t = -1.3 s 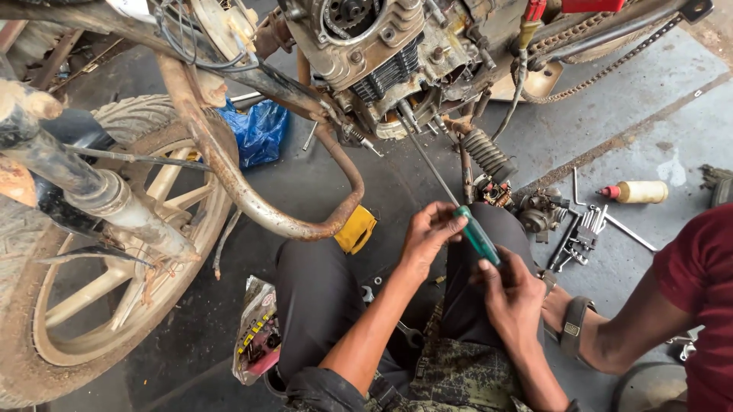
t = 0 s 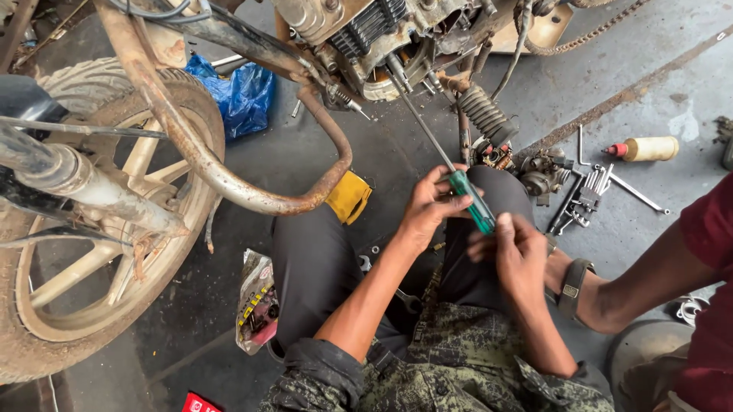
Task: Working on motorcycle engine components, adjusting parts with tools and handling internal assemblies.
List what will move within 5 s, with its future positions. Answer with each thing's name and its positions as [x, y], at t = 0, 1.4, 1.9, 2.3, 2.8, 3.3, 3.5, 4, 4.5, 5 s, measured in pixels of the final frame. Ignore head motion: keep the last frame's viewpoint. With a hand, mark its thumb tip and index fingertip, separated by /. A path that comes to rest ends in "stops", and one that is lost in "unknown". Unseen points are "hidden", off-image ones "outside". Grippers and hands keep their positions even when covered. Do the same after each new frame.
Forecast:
long green-handled screwdriver: [451, 167] [447, 161] [447, 155] [441, 161] [434, 155] [433, 158] [436, 154] [445, 145] [444, 148] [449, 152]
left hand: [470, 199]/[466, 171] [472, 192]/[465, 166] [466, 177]/[466, 159] [462, 176]/[456, 158] [458, 179]/[449, 169] [455, 176]/[456, 171] [457, 172]/[454, 169] [386, 181]/[374, 169] [320, 168]/[322, 179] [322, 178]/[328, 193]
right hand: [506, 214]/[482, 225] [495, 209]/[466, 219] [492, 197]/[468, 219] [474, 200]/[463, 217] [468, 198]/[452, 209] [459, 190]/[455, 201] [469, 182]/[445, 202] [463, 186]/[467, 160] [462, 186]/[465, 160] [469, 180]/[471, 184]

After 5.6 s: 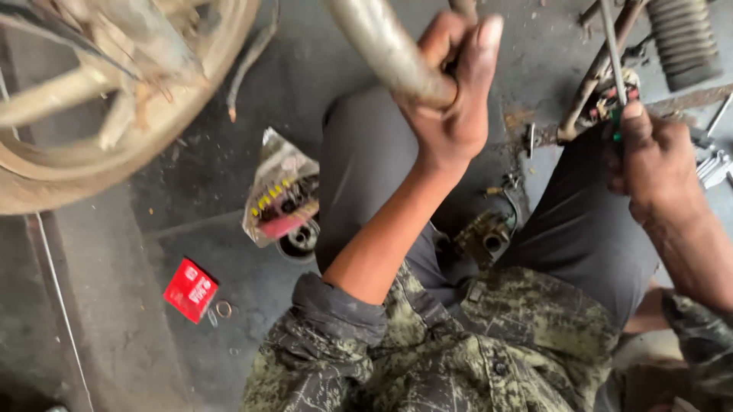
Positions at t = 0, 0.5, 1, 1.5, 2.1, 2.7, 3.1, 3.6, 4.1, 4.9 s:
long green-handled screwdriver: [619, 82] [680, 82] [665, 67] [617, 42] [626, 32] [634, 33] [698, 43] [639, 41] [639, 46] [646, 35]
left hand: [471, 38]/[478, 57] [480, 31]/[471, 69] [505, 15]/[494, 60] outside outside/[492, 5] outside/[491, 14] [616, 41]/[609, 23] outside outside [676, 71]/[664, 82]
right hand: [633, 97]/[608, 112] [666, 79]/[674, 99] [651, 108]/[679, 86] [614, 74]/[629, 95] [626, 44]/[626, 92] [664, 49]/[634, 97] [711, 83]/[665, 125] [660, 89]/[622, 123] [641, 98]/[634, 120] [720, 87]/[711, 84]

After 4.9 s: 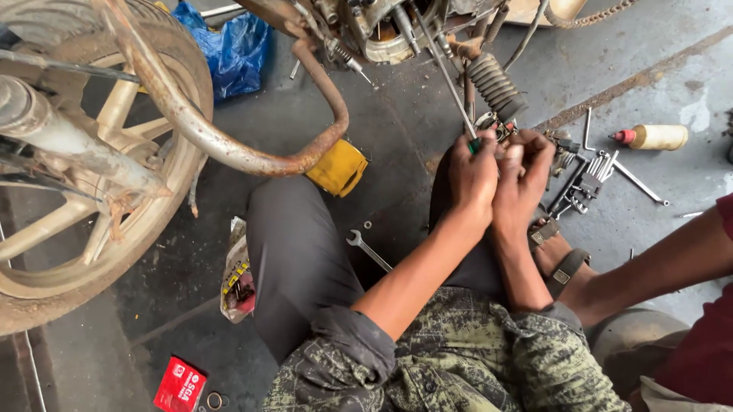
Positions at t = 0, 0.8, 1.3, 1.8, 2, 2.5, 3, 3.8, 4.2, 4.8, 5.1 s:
long green-handled screwdriver: [464, 116] [463, 108] [486, 110] [479, 114] [479, 116] [474, 115] [474, 117] [485, 123] [485, 119] [495, 117] [488, 123]
left hand: [498, 133]/[498, 139] [462, 100]/[486, 125] [492, 118]/[495, 112] [476, 106]/[480, 87] [475, 101]/[476, 69] [467, 92]/[466, 63] [470, 91]/[468, 82] [473, 92]/[478, 70] [480, 88]/[483, 85] [478, 85]/[488, 78] [477, 91]/[480, 77]
right hand: [513, 145]/[512, 142] [513, 130]/[508, 135] [500, 148]/[519, 134] [486, 131]/[477, 145] [479, 129]/[483, 131] [482, 120]/[478, 138] [476, 122]/[489, 133] [490, 120]/[485, 133] [483, 118]/[493, 123] [484, 121]/[500, 122] [488, 114]/[484, 128]

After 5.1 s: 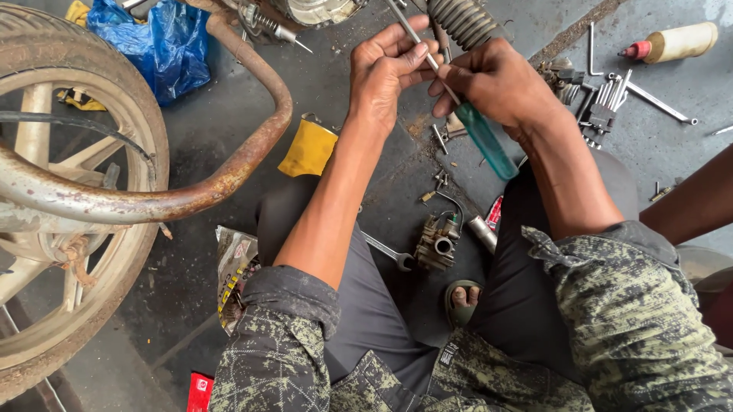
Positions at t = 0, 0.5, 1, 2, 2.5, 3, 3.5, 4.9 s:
long green-handled screwdriver: [443, 81] [444, 86] [439, 85] [436, 85] [435, 91] [422, 97] [431, 96] [435, 97]
left hand: [424, 46]/[426, 27] [426, 41]/[425, 34] [407, 43]/[412, 11] [411, 37]/[409, 12] [379, 7]/outside [368, 2]/outside [372, 2]/outside outside
right hand: [439, 72]/[439, 89] [434, 91]/[456, 79] [437, 93]/[444, 90] [429, 84]/[438, 94] [417, 94]/[438, 85] [417, 81]/[415, 94] [415, 81]/[425, 89] [412, 75]/[414, 82]

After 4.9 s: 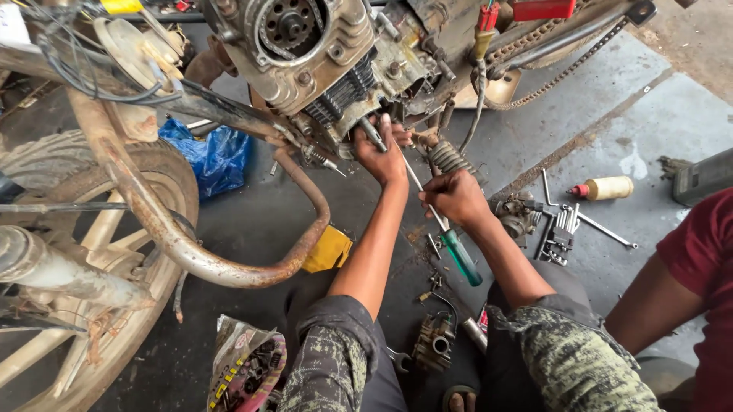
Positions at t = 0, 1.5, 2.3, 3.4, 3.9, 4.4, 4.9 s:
long green-handled screwdriver: [436, 214] [417, 279] stops
left hand: [387, 117]/[376, 114] [382, 252]/[385, 256] [351, 217]/[345, 216] [190, 177]/[204, 169] [191, 175]/[193, 173] [209, 179]/[196, 175] [234, 190]/[222, 181]
right hand: [421, 197]/[422, 202] [406, 263]/[407, 254] [371, 216]/[368, 207] [355, 219]/[350, 206] [363, 208]/[365, 197] [307, 218]/[315, 175] [287, 275]/[292, 243]

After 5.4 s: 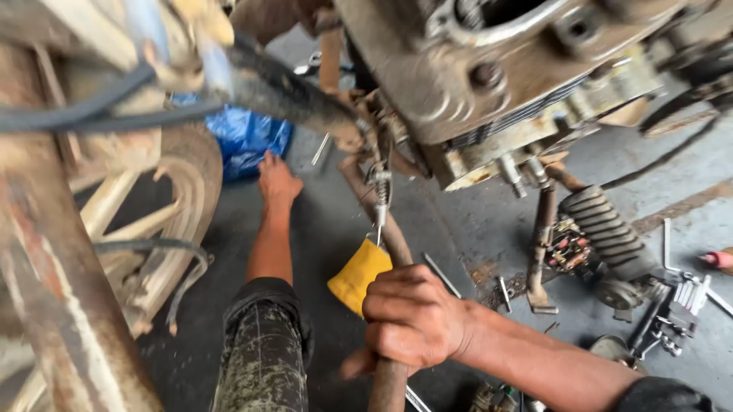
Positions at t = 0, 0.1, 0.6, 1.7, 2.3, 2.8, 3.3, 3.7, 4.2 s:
blue plastic bag: [246, 137] [251, 137] [261, 227] [322, 291] [329, 304] [351, 340] [319, 289] [331, 290] [327, 262]
left hand: [300, 183]/[282, 165] [302, 189]/[280, 174] [270, 325]/[250, 319] outside [333, 326]/[323, 309] [298, 337]/[284, 304] [281, 369]/[274, 317] [293, 379]/[298, 321] [286, 369]/[287, 312]
right hand: [346, 376]/[383, 335] [347, 382]/[383, 340] [378, 383]/[391, 353] [377, 302]/[368, 285] [377, 296]/[373, 282] [360, 313]/[336, 292] [354, 326]/[318, 301] [369, 302]/[362, 295] [383, 283]/[379, 257]

